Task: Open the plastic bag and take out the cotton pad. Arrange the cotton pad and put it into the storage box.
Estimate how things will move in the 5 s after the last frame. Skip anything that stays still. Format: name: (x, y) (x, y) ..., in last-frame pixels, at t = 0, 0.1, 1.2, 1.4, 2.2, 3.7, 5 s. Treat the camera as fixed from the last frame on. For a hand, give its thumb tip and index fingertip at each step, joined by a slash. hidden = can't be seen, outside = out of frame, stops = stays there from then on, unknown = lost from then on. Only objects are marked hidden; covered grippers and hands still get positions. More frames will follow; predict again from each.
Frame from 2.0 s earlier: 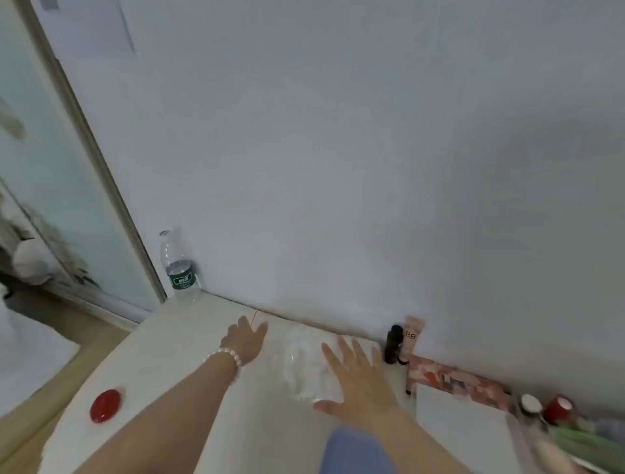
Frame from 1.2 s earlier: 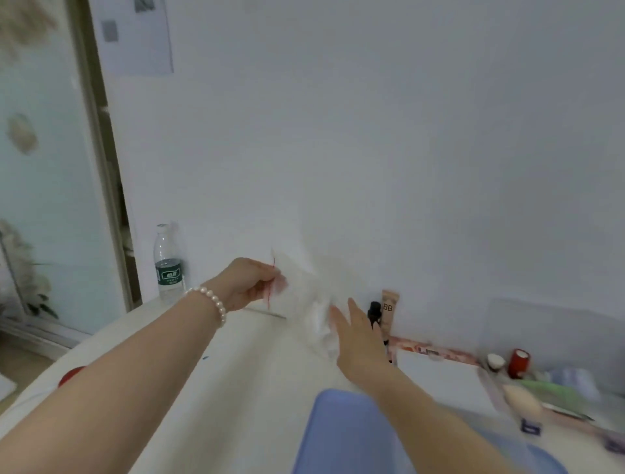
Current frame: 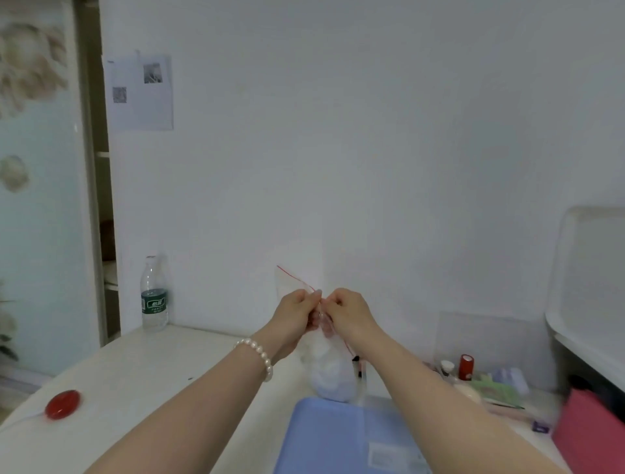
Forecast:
clear zip plastic bag: (328, 357) (330, 361) (334, 371) (334, 370) (315, 378) (301, 370) (297, 378)
stack of white cotton pads: hidden hidden hidden hidden hidden (333, 425) (366, 409)
left hand: (319, 290)/(315, 306) (318, 289)/(315, 305) (282, 294)/(277, 355) (300, 352)/(322, 424) (287, 357)/(312, 370) (304, 441)/(324, 407) (341, 417)/(346, 420)
right hand: (326, 300)/(328, 311) (328, 296)/(328, 306) (343, 296)/(346, 306) (352, 298)/(344, 310) (350, 366)/(341, 353) (330, 412)/(335, 398) (377, 414)/(370, 397)

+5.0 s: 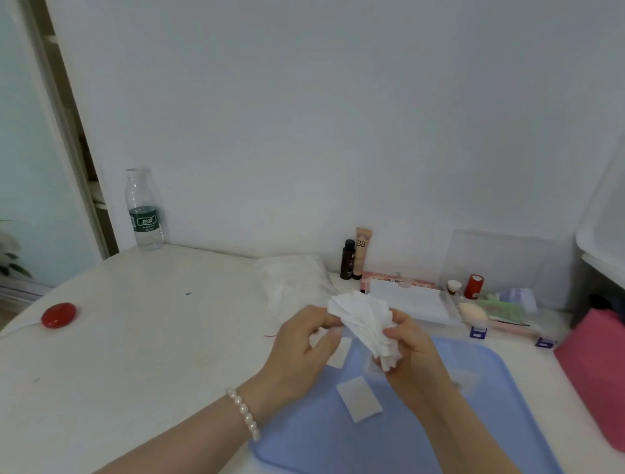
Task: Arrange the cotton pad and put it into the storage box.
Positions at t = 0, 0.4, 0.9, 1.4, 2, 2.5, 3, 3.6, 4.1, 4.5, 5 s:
stack of white cotton pads: (367, 324) (366, 293) (360, 296) (370, 303) (365, 304) (359, 299) (362, 295) (366, 301) (378, 300) (387, 307) (382, 310)
left hand: (339, 332)/(344, 334) (367, 284)/(381, 278) (364, 291)/(380, 281) (358, 291)/(387, 284) (361, 297)/(387, 292) (355, 292)/(392, 294) (351, 288)/(374, 281) (361, 295)/(399, 294) (351, 289)/(381, 285) (359, 298)/(392, 299) (395, 326)/(397, 308)
right hand: (379, 329)/(372, 313) (379, 295)/(386, 281) (366, 305)/(378, 296) (384, 293)/(386, 283) (375, 310)/(388, 311) (368, 306)/(378, 294) (375, 293)/(385, 289) (372, 292)/(389, 278) (419, 278)/(407, 264) (413, 277)/(404, 268) (409, 280)/(414, 278)

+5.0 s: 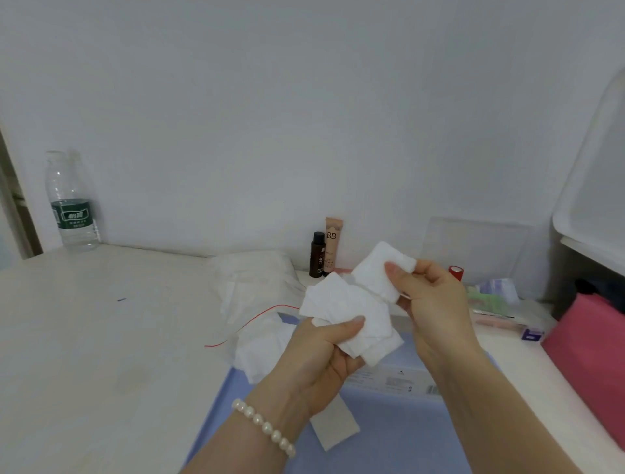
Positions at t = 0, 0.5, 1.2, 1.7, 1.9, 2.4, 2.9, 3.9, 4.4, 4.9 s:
stack of white cotton pads: (356, 303) (352, 309) (351, 300) (341, 298) (339, 298) (326, 293) (339, 300) (358, 314) (351, 314) (364, 310)
left hand: (372, 321)/(373, 299) (360, 302)/(372, 285) (368, 315)/(379, 286) (360, 312)/(366, 280) (361, 312)/(364, 280) (359, 323)/(361, 280) (352, 303)/(359, 277) (350, 294)/(369, 287) (341, 296)/(368, 292) (340, 295)/(367, 288)
right hand: (387, 266)/(393, 262) (367, 297)/(374, 289) (365, 281)/(384, 270) (359, 314)/(355, 294) (368, 299)/(361, 291) (360, 312)/(358, 317) (366, 274)/(369, 266) (364, 324)/(375, 286) (348, 320)/(351, 290) (386, 289)/(393, 279)

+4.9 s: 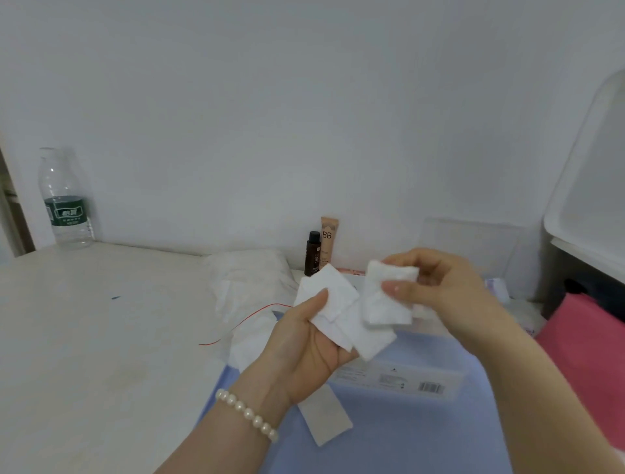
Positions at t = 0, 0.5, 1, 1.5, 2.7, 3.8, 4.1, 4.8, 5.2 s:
stack of white cotton pads: (358, 308) (369, 315) (367, 328) (366, 330) (369, 337) (355, 313) (352, 312) (356, 322) (349, 321)
left hand: (335, 294)/(362, 287) (367, 340)/(384, 311) (371, 356)/(391, 316) (371, 356)/(395, 310) (333, 285)/(391, 315) (351, 302)/(365, 287) (330, 294)/(357, 290) (342, 302)/(373, 300) (336, 279)/(373, 299)
right hand: (380, 287)/(387, 277) (387, 292)/(379, 266) (358, 304)/(363, 289) (356, 306)/(357, 296) (359, 322)/(364, 309) (357, 307)/(361, 300) (348, 306)/(358, 294) (349, 314)/(351, 308) (336, 307)/(348, 301)

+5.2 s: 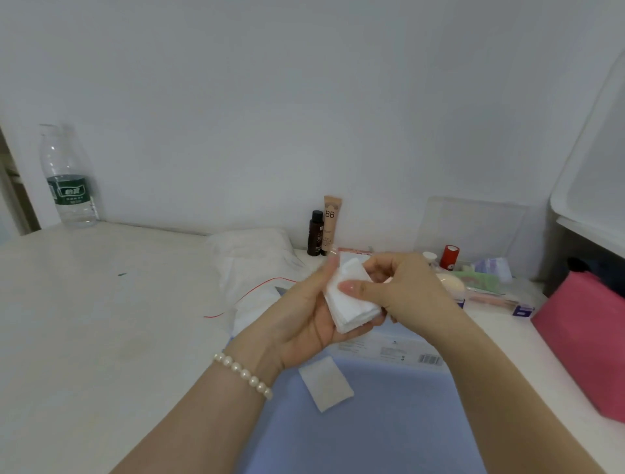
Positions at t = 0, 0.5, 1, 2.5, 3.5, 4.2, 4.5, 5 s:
stack of white cotton pads: (352, 296) (308, 292) (307, 283) (350, 328) (393, 330) (355, 329) (343, 325) (344, 333)
clear plastic storage box: (395, 344) (395, 344) (395, 344) (395, 344) (406, 365) (408, 370) (399, 374) (396, 376)
left hand: (339, 255)/(375, 275) (315, 286)/(329, 284) (322, 293)/(324, 272) (369, 341)/(374, 317) (389, 390)/(393, 389) (352, 344)/(341, 352) (345, 348)/(328, 349) (276, 278)/(274, 291)
right hand: (339, 283)/(350, 277) (341, 345)/(359, 359) (324, 387)/(342, 380) (353, 301)/(369, 269) (389, 323)/(407, 320) (343, 315)/(370, 326) (344, 343)/(345, 337) (345, 295)/(358, 305)

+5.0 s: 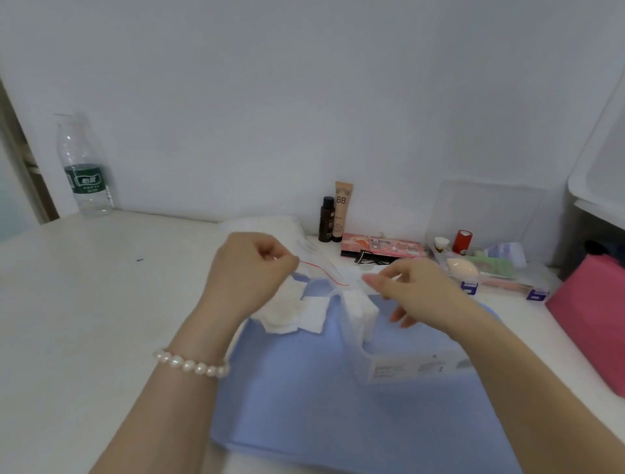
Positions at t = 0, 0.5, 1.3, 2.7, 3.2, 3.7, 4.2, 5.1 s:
clear zip plastic bag: (278, 249) (265, 246) (266, 247) (267, 255) stops
bunch of white cotton pads: (285, 311) (267, 309) (290, 333) (354, 274) (363, 285) (361, 290) (358, 286) (365, 295)
left hand: (293, 257)/(290, 270) (243, 263)/(273, 245) (250, 257)/(276, 237) (346, 263)/(353, 244) (350, 264)/(367, 251) (339, 258)/(377, 262) (372, 320)/(389, 272) (372, 338)/(390, 279)
right hand: (360, 274)/(372, 285) (282, 292)/(277, 291) (286, 318)/(300, 297) (383, 298)/(374, 255) (369, 290)/(367, 262) (355, 297)/(358, 274) (353, 286)/(361, 272) (364, 294)/(357, 278)

